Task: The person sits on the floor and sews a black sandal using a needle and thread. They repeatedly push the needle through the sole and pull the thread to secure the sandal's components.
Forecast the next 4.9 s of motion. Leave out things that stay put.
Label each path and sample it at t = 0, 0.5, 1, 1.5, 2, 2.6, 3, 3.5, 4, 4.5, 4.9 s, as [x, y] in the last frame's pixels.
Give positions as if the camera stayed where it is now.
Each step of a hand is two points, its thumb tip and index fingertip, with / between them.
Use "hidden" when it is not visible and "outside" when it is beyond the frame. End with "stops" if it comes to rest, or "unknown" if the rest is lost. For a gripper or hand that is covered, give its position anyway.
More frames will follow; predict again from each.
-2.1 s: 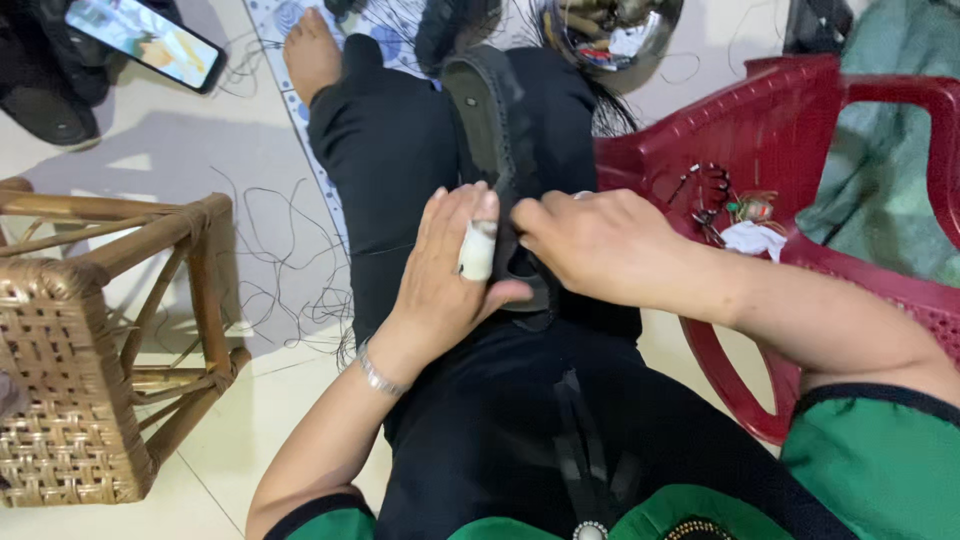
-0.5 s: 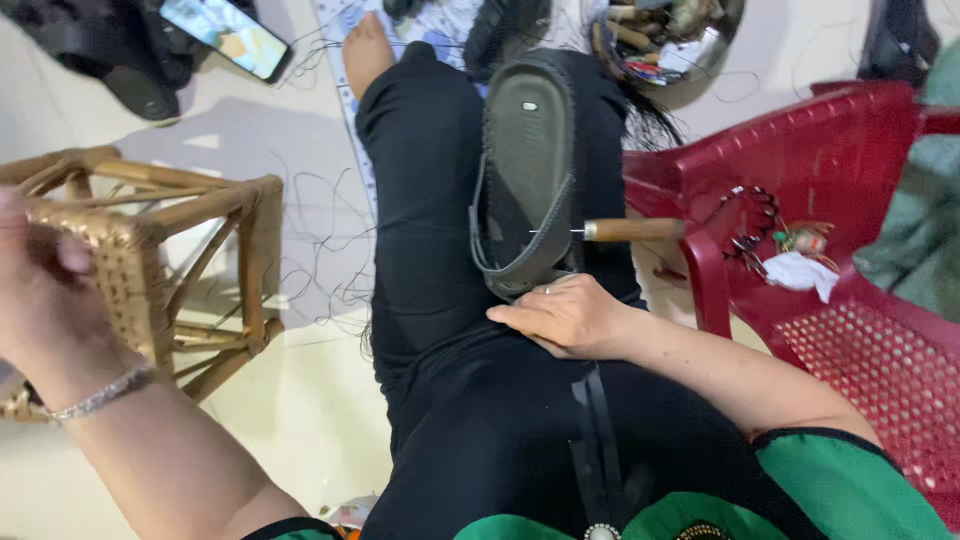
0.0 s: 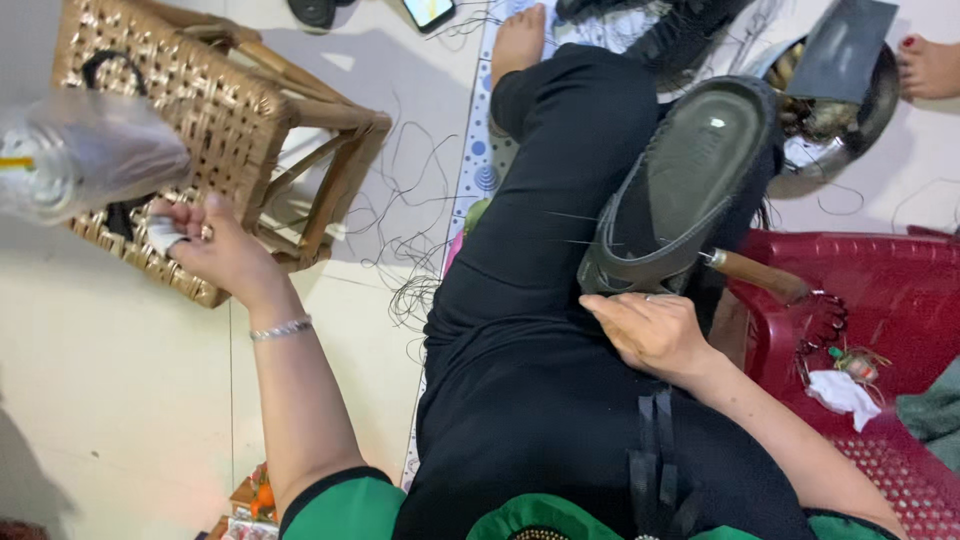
wooden-handled sewing awl: [753, 273] [753, 273] [753, 273] [753, 273] [753, 273] [753, 273] [753, 273] [753, 273] [757, 273] [722, 267] [722, 266]
black sewing thread: [573, 219] [573, 219] [573, 219] [573, 219] [573, 219] [573, 219] [573, 219] [573, 219] [573, 219] [635, 230] [661, 220]
plastic drink cup in clear bag: [90, 154] [91, 155] [104, 145] [99, 146] [100, 148] [113, 155] [152, 167] stops
left hand: [214, 201]/[167, 202] [152, 147]/[135, 181] [153, 143]/[118, 173] [161, 143]/[126, 171] [167, 144]/[131, 178] [166, 155]/[142, 188] [287, 198]/[241, 223] [487, 256]/[470, 264] [465, 178]/[439, 186] [608, 219]/[596, 217] [638, 166]/[625, 172]
right hand: [600, 306]/[586, 297] [600, 303]/[590, 293] [605, 301]/[592, 290] [607, 303]/[594, 290] [609, 302]/[594, 291] [603, 301]/[591, 291] [603, 300]/[592, 291] [602, 302]/[592, 294] [721, 276]/[710, 266] [689, 260]/[700, 239] [694, 255]/[706, 243]

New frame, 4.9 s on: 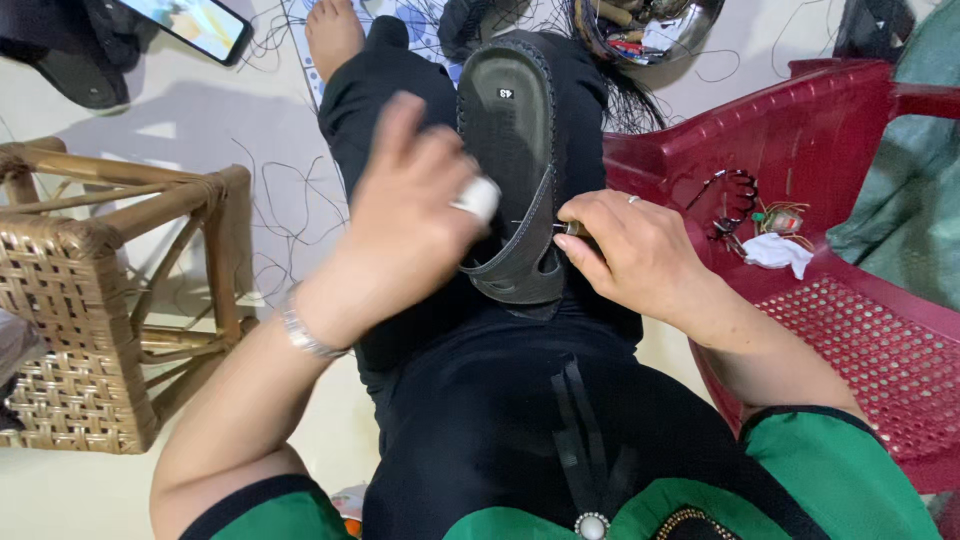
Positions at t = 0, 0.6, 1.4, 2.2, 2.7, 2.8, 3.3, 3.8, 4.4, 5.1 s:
wooden-handled sewing awl: [593, 231] [589, 230] [591, 231] [635, 241] [614, 241] [699, 203] [882, 168] [605, 252] [673, 204] [605, 220]
black sewing thread: [507, 222] [508, 221] [508, 219] [572, 231] [552, 236] [597, 194] [665, 191] [369, 172] [420, 204] [449, 205]
left hand: [455, 181]/[445, 193] [511, 221]/[499, 221] [504, 216]/[488, 214] [536, 208]/[521, 169] [480, 215]/[482, 179] [419, 197]/[424, 160] [166, 148]/[217, 171] [74, 46]/[148, 76] [218, 123]/[220, 126] [478, 263]/[448, 302]
right hand: [562, 232]/[568, 216] [557, 236]/[560, 211] [557, 235]/[560, 211] [596, 247]/[617, 229] [613, 208]/[602, 192] [751, 154]/[750, 141] [915, 136]/[902, 116] [604, 241]/[570, 269] [658, 202]/[647, 147] [591, 231]/[551, 224]

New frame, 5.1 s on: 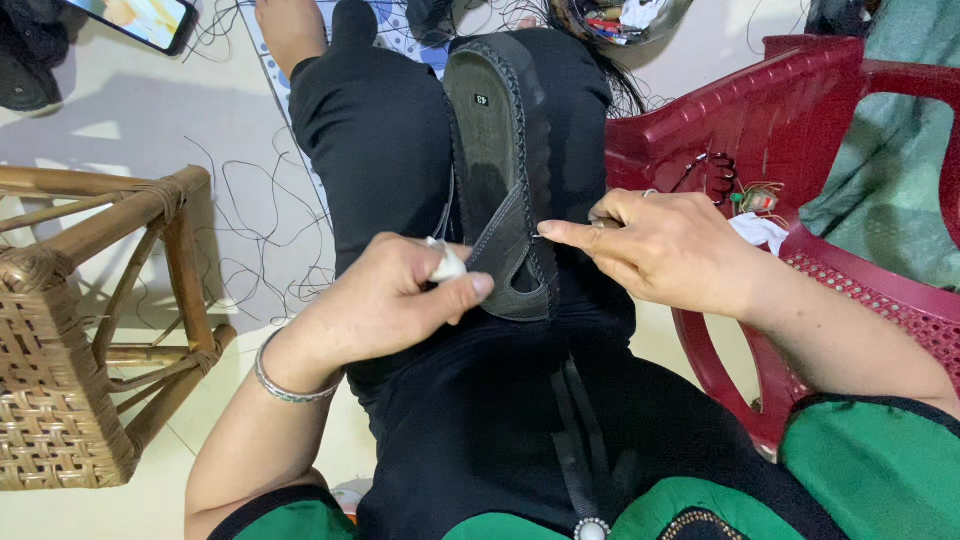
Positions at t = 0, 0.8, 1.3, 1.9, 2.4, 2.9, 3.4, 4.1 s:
black sandal: [502, 177] [499, 172] [495, 179] [491, 185] [502, 176] [496, 178] [519, 198] [533, 205]
wooden-handled sewing awl: [603, 226] [604, 212] [589, 229] [587, 225] [597, 236] [656, 220] [644, 238] [627, 230]
black sewing thread: [447, 225] [394, 278] [394, 278] [343, 212] [386, 212] [580, 224] [587, 236] [607, 235]
left hand: [480, 284]/[450, 325] [540, 405]/[520, 370] [513, 360]/[545, 296] [501, 240]/[501, 232] [507, 247]/[496, 241] [460, 160]/[427, 56] [589, 143]/[516, 61] [602, 135]/[531, 94]
right hand: [592, 243]/[551, 236] [589, 231]/[574, 220] [568, 234]/[562, 225] [558, 238]/[555, 212] [582, 241]/[550, 203] [641, 220]/[624, 222] [675, 227]/[653, 238] [603, 213]/[626, 231]

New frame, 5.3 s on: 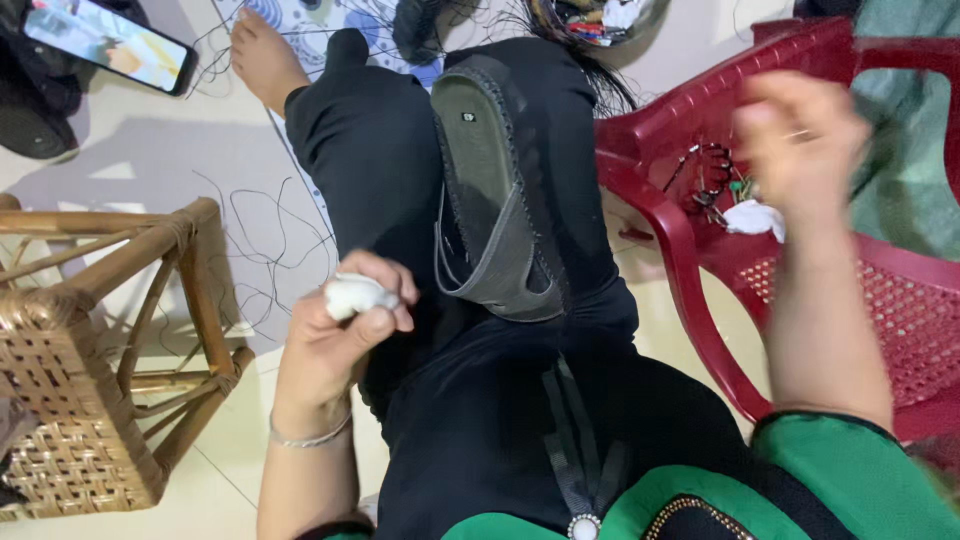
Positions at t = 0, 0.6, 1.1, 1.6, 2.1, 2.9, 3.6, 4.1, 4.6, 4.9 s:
black sandal: [497, 192] [497, 192] [497, 192] [486, 189] [483, 188] [496, 190] [491, 200] [491, 208] [480, 207] [480, 207]
wooden-handled sewing awl: [787, 150] [611, 247] [659, 209] [600, 228] [567, 225] [725, 204] [629, 229] [596, 245] [894, 117] [815, 157]
black sewing thread: [630, 195] [391, 251] [408, 241] [433, 237] [475, 247] [582, 218] [547, 227] [541, 238] [650, 210] [657, 194]
left hand: [389, 317]/[400, 320] [44, 222]/[60, 253] [160, 217]/[178, 218] [495, 322]/[424, 325] [473, 292]/[460, 281] [478, 232]/[485, 202] [527, 259]/[487, 191] [451, 241]/[444, 205] [245, 198]/[255, 200] [174, 244]/[230, 261]
right hand: [749, 103]/[747, 85] [583, 227]/[581, 262] [636, 210]/[611, 163] [608, 239]/[541, 228] [546, 238]/[537, 207] [698, 215]/[651, 174] [580, 235]/[583, 241] [571, 248]/[563, 228] [948, 67]/[902, 68] [880, 110]/[879, 86]

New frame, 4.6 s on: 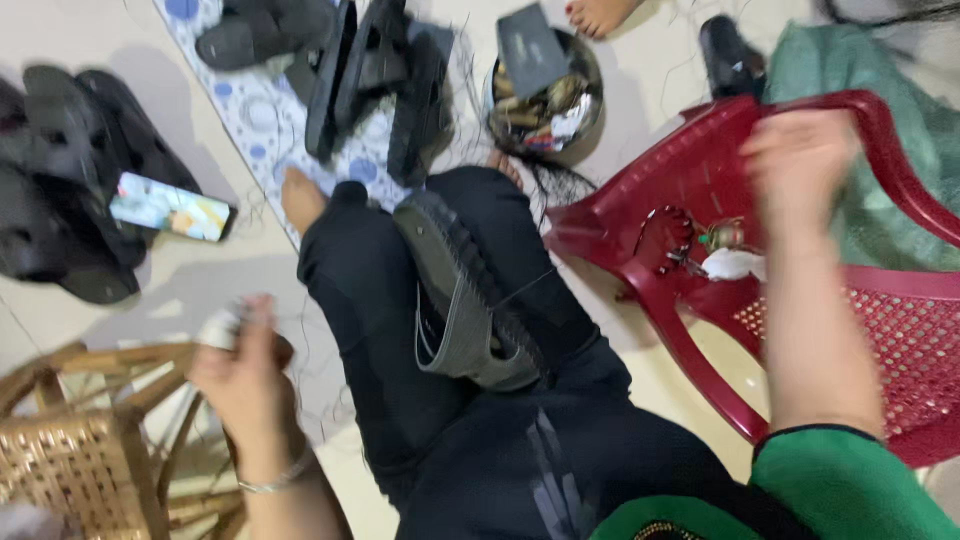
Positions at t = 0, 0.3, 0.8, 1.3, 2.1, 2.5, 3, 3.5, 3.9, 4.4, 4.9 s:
black sandal: [465, 293] [465, 293] [465, 293] [465, 293] [461, 280] [467, 272] [452, 270] [456, 279] [462, 281] [434, 287] [444, 289]
wooden-handled sewing awl: [787, 165] [719, 206] [553, 307] [632, 199] [547, 292] [536, 281] [522, 299] [509, 302] [517, 305] [579, 288] [578, 339]
black sewing thread: [600, 270] [594, 255] [335, 329] [350, 337] [416, 324] [393, 362] [393, 362] [404, 331] [376, 330] [495, 310] [498, 339]
left hand: [266, 308]/[274, 309] [212, 345]/[252, 353] [111, 325]/[162, 304] [172, 323]/[191, 322] [466, 394]/[407, 400] [516, 452]/[503, 420] [489, 452]/[490, 395] [418, 365]/[429, 357] [462, 339]/[455, 346] [407, 312]/[397, 287] [421, 341]/[414, 321]
right hand: [811, 123]/[776, 130] [763, 163]/[756, 146] [527, 321]/[510, 327] [602, 198]/[600, 152] [564, 301]/[498, 298] [540, 298]/[506, 293] [518, 298]/[515, 293] [504, 310]/[500, 301] [517, 314]/[489, 290] [565, 307]/[553, 302] [559, 352]/[538, 349]

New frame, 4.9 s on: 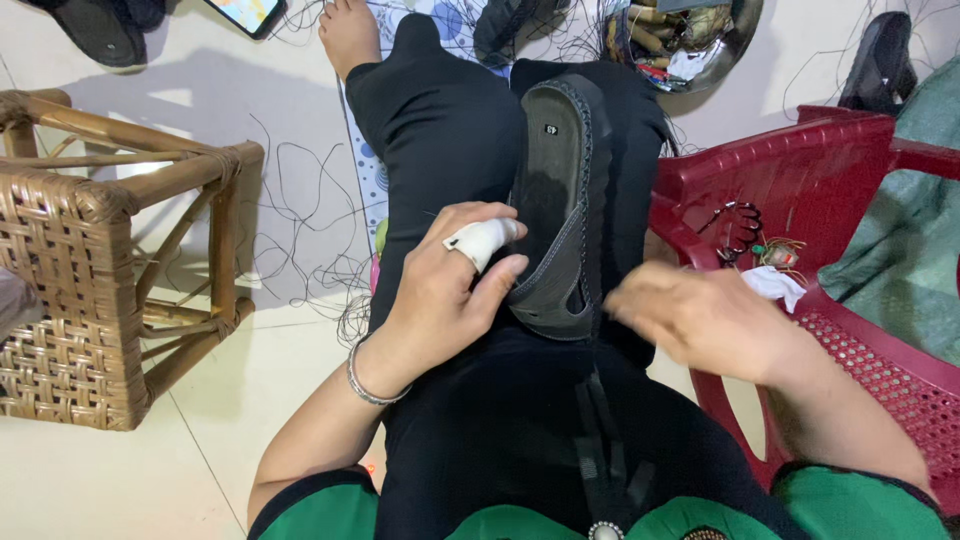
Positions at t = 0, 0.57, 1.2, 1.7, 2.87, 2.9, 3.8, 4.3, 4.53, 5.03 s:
wooden-handled sewing awl: [660, 312] [657, 308] [653, 303] [677, 235] [588, 256] [590, 258] [598, 255] [730, 295] [671, 282] [687, 238]
black sewing thread: [597, 285] [621, 241] [400, 135] [483, 190] [492, 257] [492, 257] [533, 245] [626, 257] [611, 253] [620, 235]
left hand: [520, 256]/[517, 231] [453, 287]/[394, 303] [305, 118]/[328, 118] unknown
right hand: [634, 317]/[608, 305] [643, 237]/[649, 222] [615, 302]/[606, 281] [681, 215]/[657, 264] [600, 264]/[594, 264] [597, 261]/[591, 258] [585, 263]/[587, 252] [687, 300]/[699, 298] [642, 262]/[648, 264] [689, 198]/[686, 201]

